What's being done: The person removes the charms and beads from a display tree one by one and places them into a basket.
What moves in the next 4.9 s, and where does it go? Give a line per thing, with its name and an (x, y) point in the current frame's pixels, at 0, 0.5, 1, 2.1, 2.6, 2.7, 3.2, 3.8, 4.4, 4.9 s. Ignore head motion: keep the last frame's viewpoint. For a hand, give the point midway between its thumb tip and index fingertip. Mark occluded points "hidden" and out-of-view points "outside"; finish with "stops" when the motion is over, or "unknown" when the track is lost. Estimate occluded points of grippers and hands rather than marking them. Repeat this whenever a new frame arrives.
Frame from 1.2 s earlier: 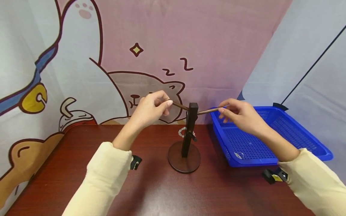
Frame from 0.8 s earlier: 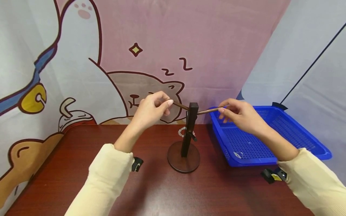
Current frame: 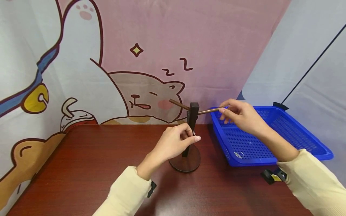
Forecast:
pale beaded bracelet with charm: (187, 132) (187, 132) (187, 132) (187, 132) (187, 132) (187, 132) (200, 142) (203, 139) (214, 129) (233, 128)
left hand: (199, 138) (200, 141) (191, 138) (181, 129) stops
right hand: (223, 110) (225, 112) (228, 121) (216, 139) (210, 144) (207, 144) (201, 146) (206, 142) (221, 133) (238, 132)

